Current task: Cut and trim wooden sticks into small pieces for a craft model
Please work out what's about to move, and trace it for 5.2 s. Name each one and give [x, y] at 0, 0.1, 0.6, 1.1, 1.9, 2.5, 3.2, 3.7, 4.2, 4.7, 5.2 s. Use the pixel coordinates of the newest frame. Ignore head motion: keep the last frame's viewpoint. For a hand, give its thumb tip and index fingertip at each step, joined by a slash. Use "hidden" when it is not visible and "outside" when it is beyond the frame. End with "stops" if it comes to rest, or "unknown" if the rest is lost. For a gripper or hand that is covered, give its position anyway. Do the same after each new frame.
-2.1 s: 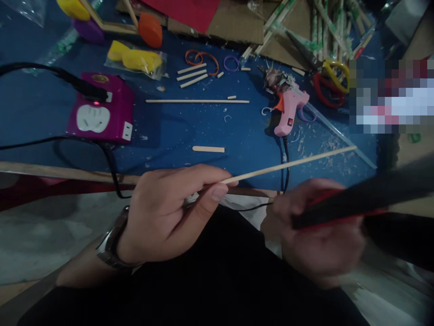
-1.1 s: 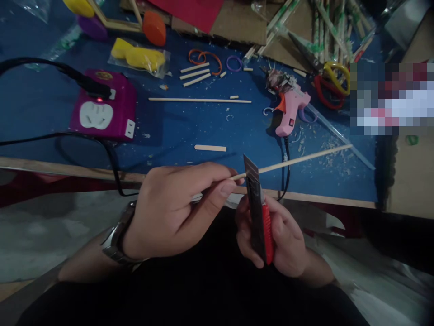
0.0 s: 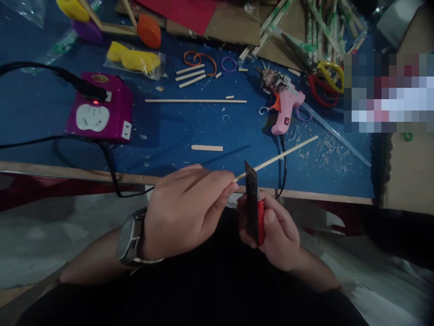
long thin wooden stick: [262, 166] [261, 167] [261, 166] [258, 169] [252, 137] [261, 169] [244, 155] [235, 152] [223, 147] [226, 137] [232, 133]
red utility knife: [254, 205] [251, 206] [251, 211] [247, 215] [303, 188] [362, 158] [288, 161] [248, 183] [252, 180] [272, 166] [269, 151]
flat popsicle stick piece: [207, 148] [207, 148] [207, 148] [207, 148] [207, 148] [207, 148] [207, 148] [207, 148] [198, 143] [202, 142] [203, 135]
left hand: [230, 181]/[231, 185] [228, 181]/[230, 185] [227, 187]/[229, 190] [225, 187]/[230, 193] [194, 167]/[201, 166] [228, 174]/[230, 179] [215, 165]/[222, 160] [209, 164]/[211, 167] [199, 163]/[205, 164] [205, 153]/[206, 156] [213, 161]/[215, 143]
right hand: [265, 210]/[241, 204] [263, 210]/[240, 204] [262, 218]/[240, 207] [260, 221]/[239, 209] [313, 199]/[283, 183] [316, 155]/[322, 152] [289, 174]/[290, 140] [252, 202]/[242, 170] [254, 198]/[246, 161] [274, 183]/[271, 145] [272, 169]/[265, 133]

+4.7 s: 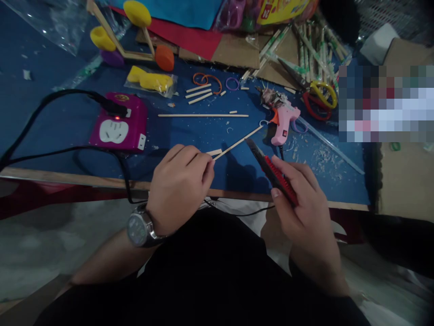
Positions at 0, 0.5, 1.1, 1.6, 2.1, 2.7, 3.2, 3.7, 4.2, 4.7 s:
red utility knife: [273, 174] [270, 160] [252, 167] [245, 169] [241, 172] [240, 171] [239, 166] [236, 164] [236, 166] [238, 168]
flat popsicle stick piece: [211, 153] [211, 146] [204, 144] stops
left hand: [212, 162]/[212, 165] [218, 169]/[220, 153] [227, 186]/[219, 150] [226, 185]/[216, 150] [227, 185]/[216, 149] [232, 185]/[221, 146] stops
right hand: [275, 190]/[272, 155] [273, 177]/[266, 144] [261, 185]/[250, 155] [256, 189]/[244, 159] [251, 191]/[239, 159] [251, 192]/[237, 161] [251, 187]/[237, 158] [249, 185]/[235, 156] [248, 187]/[235, 159] [251, 188]/[238, 160]

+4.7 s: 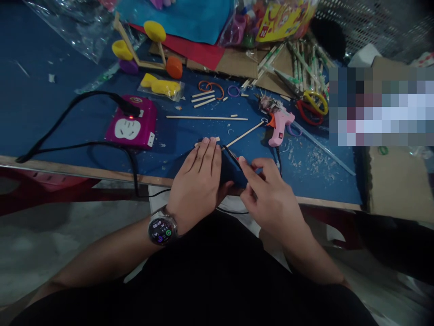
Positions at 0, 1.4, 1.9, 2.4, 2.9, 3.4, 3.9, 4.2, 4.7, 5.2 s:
left hand: [231, 181]/[221, 146] [230, 180]/[220, 146] [235, 188]/[226, 154] [235, 190]/[227, 154] [234, 189]/[227, 154] [234, 189]/[227, 154] [233, 188]/[228, 154] [232, 188]/[227, 154] [235, 189]/[226, 155] [236, 190]/[227, 154]

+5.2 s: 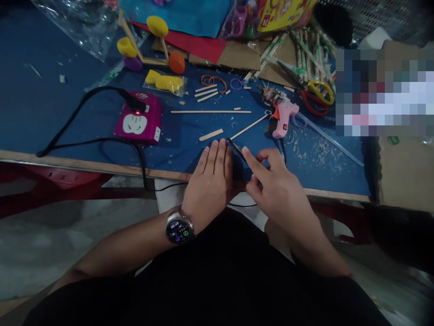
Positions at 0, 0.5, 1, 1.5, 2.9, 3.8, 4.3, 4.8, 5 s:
right hand: [253, 174]/[240, 149] [252, 168]/[242, 147] [250, 171]/[240, 148] [250, 169]/[240, 146] [256, 170]/[246, 149] [250, 166]/[239, 144] stops

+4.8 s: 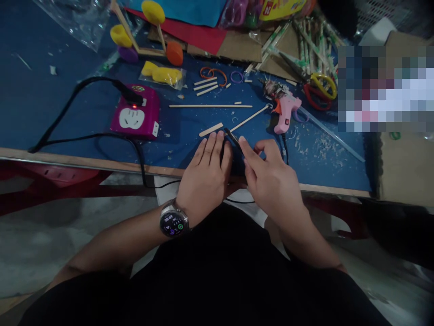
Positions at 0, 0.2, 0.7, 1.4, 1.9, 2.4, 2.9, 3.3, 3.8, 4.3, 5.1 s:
red utility knife: [239, 148] [242, 148] [239, 148] [237, 146] [242, 151] [242, 150] [236, 146] [243, 154] [254, 164] [260, 158] [248, 151]
left hand: [238, 177]/[231, 141] [237, 177]/[232, 142] [237, 175]/[232, 142] [235, 176]/[232, 142] [236, 177]/[232, 144] [236, 178]/[232, 144] [236, 175]/[232, 144] [233, 173]/[231, 145] [243, 185]/[230, 144] [217, 165]/[219, 145] [226, 167]/[230, 137]
right hand: [251, 163]/[240, 140] [251, 163]/[241, 140] [250, 164]/[240, 140] [249, 162]/[239, 139] [251, 164]/[241, 142] [252, 163]/[241, 141] [247, 158]/[237, 136] [254, 168]/[244, 145] [262, 178]/[254, 156] [266, 175]/[260, 149] [258, 169]/[246, 139]

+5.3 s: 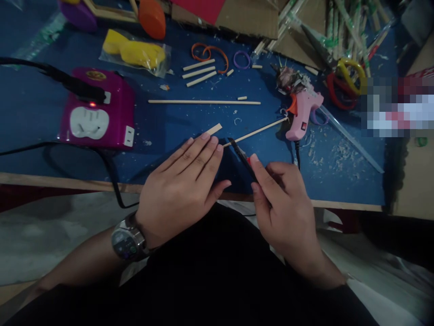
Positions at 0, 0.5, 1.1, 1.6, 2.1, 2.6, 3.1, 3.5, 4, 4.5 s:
red utility knife: [250, 166] [257, 164] [252, 176] [249, 175] [242, 168] [244, 173] [244, 173] [244, 174] [240, 163] [245, 169]
left hand: [226, 183]/[228, 147] [224, 186]/[227, 151] [226, 189]/[229, 157] [225, 189]/[227, 156] [235, 191]/[227, 146] [237, 189]/[228, 145] [235, 188]/[231, 145] [234, 186]/[230, 145] [236, 185]/[227, 142] [238, 185]/[227, 142]
right hand: [261, 187]/[248, 155] [262, 186]/[257, 150] [260, 198]/[254, 161] [255, 197]/[248, 160] [250, 190]/[244, 154] [251, 198]/[245, 161] [250, 199]/[244, 159] [250, 197]/[243, 157] [249, 187]/[239, 150] [253, 192]/[244, 158]

